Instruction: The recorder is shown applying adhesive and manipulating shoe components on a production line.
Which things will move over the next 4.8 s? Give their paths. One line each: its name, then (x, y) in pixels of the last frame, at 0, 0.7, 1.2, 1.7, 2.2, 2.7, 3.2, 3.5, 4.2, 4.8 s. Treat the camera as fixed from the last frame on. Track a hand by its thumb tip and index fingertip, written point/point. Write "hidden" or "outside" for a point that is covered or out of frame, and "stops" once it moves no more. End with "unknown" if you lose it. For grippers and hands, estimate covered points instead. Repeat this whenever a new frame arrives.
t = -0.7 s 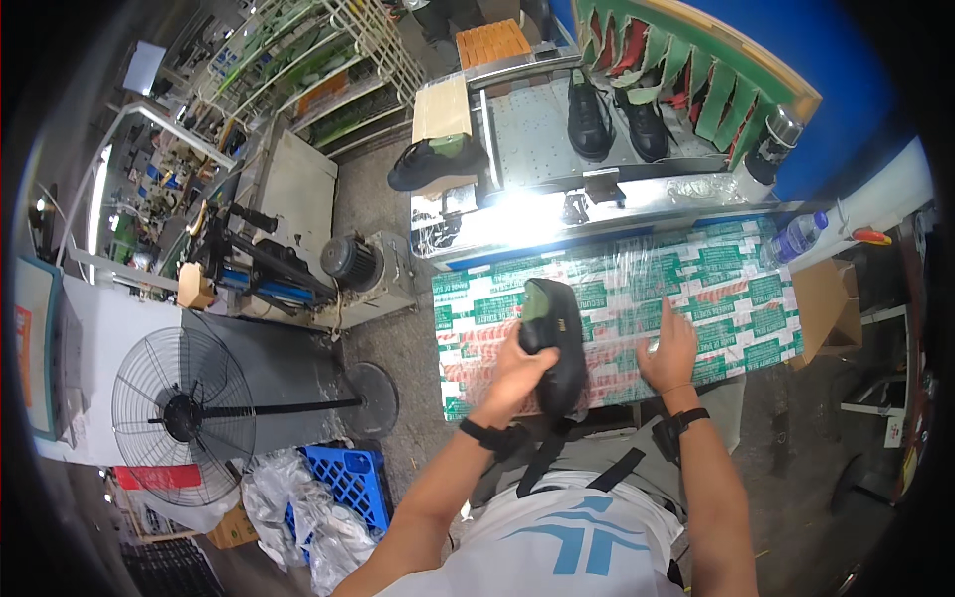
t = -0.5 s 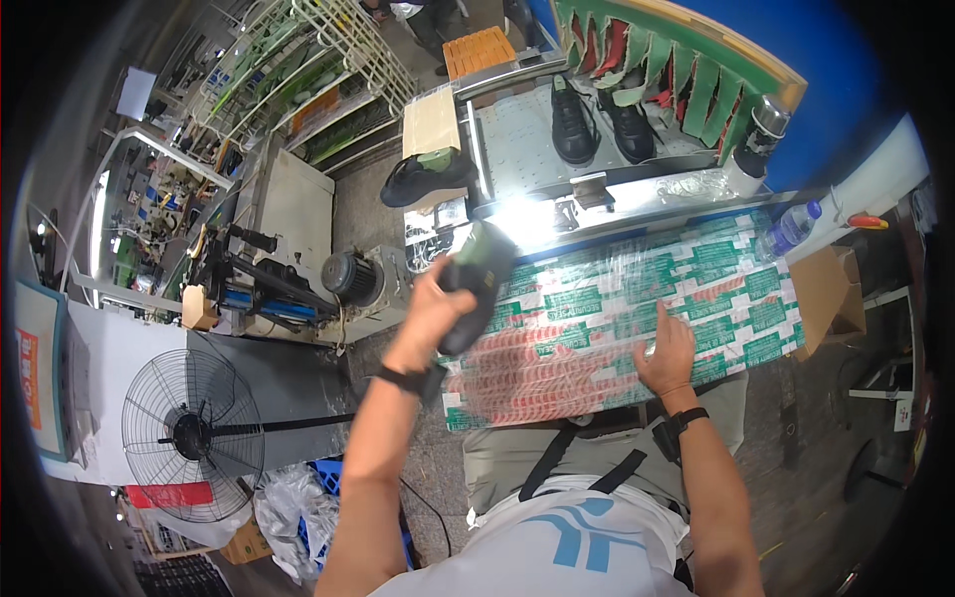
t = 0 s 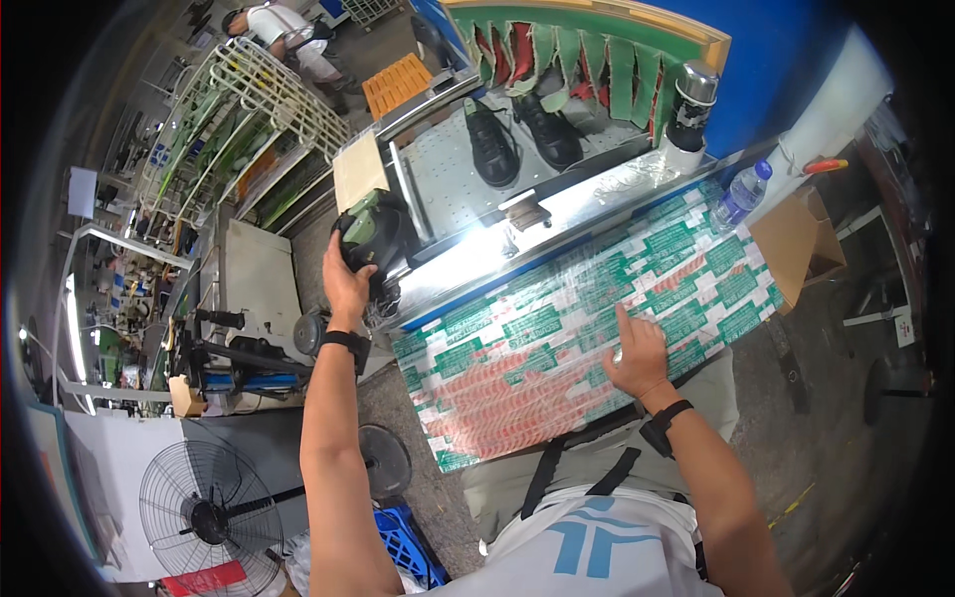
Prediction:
black shoe with green lining: (491, 145) (488, 143) (464, 233) (544, 387) (547, 396) (532, 414) (542, 386) (542, 380) (547, 389) (549, 390)
small white glue bottle: (618, 355) (612, 363) (618, 362) (620, 352) (598, 420) (590, 422) (566, 439) (555, 434) (601, 440) (577, 444)
left hand: (374, 269)/(338, 232) (499, 157)/(474, 150) (445, 267)/(426, 251) (533, 397)/(503, 376) (548, 373)/(534, 377) (529, 372)/(525, 360) (539, 343)/(521, 311) (549, 347)/(534, 311) (549, 340)/(532, 312) (554, 340)/(535, 314)
right hand: (613, 351)/(623, 304) (608, 359)/(616, 315) (613, 355)/(622, 310) (612, 348)/(620, 304) (584, 427)/(585, 378) (577, 432)/(572, 382) (559, 434)/(547, 388) (544, 445)/(538, 399) (594, 439)/(580, 392) (566, 444)/(554, 396)

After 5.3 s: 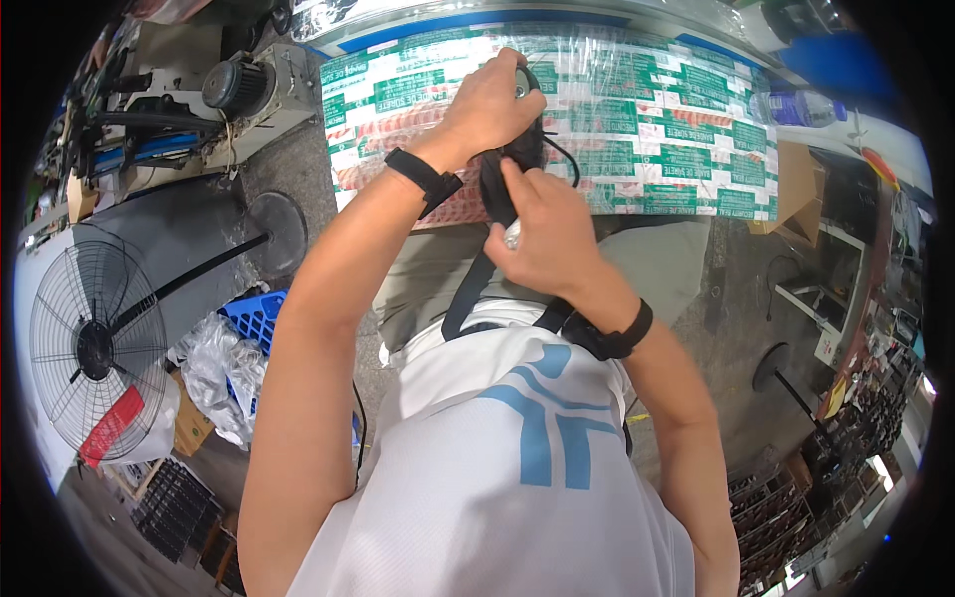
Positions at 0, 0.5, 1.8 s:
black shoe with green lining: (513, 149) (518, 157) (413, 76)
small white glue bottle: (513, 231) (568, 233) (618, 155)
left hand: (540, 98)/(519, 66) (543, 96)/(523, 67) (418, 72)/(392, 55)
right hand: (504, 235)/(512, 166) (551, 232)/(559, 160) (615, 150)/(648, 105)

